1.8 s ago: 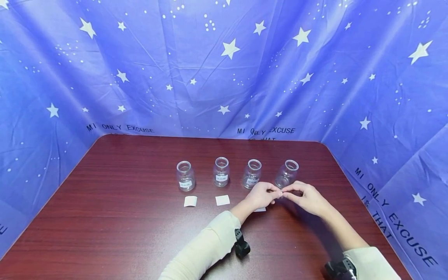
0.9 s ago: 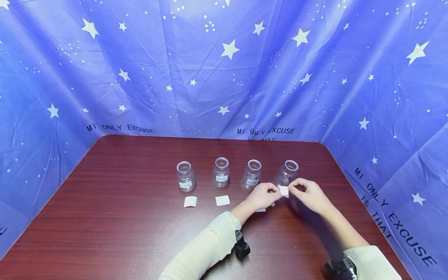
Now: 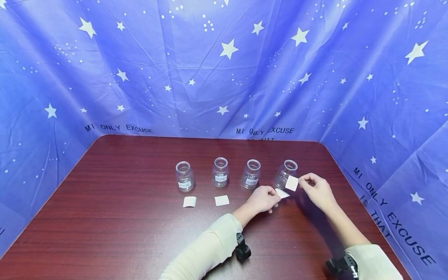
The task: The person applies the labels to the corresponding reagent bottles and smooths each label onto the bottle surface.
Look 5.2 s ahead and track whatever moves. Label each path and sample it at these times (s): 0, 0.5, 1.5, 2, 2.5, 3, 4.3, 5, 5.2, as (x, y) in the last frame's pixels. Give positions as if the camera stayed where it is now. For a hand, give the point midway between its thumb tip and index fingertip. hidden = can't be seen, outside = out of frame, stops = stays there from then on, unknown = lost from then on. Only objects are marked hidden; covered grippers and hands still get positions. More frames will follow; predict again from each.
white adhesive label: (292, 183) (291, 184) (286, 187) (284, 188) (282, 187) (281, 188) (284, 184) (288, 184) (287, 183)
white label backing paper: (282, 194) (283, 203) (284, 207) stops
left hand: (282, 201) (280, 210) (278, 213) (278, 210) (283, 192) (284, 185) stops
right hand: (304, 181) (304, 183) (298, 185) (296, 186) (293, 186) (290, 186) (296, 184) stops

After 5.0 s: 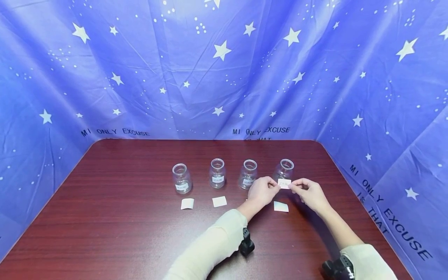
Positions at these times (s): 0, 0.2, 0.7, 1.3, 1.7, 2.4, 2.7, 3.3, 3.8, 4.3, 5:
left hand: (283, 188) (282, 187) (282, 187) (281, 186) (281, 185) (279, 178) (280, 177) (280, 178) (280, 177) (279, 178) (277, 180)
right hand: (295, 187) (295, 186) (294, 185) (294, 184) (294, 181) stops

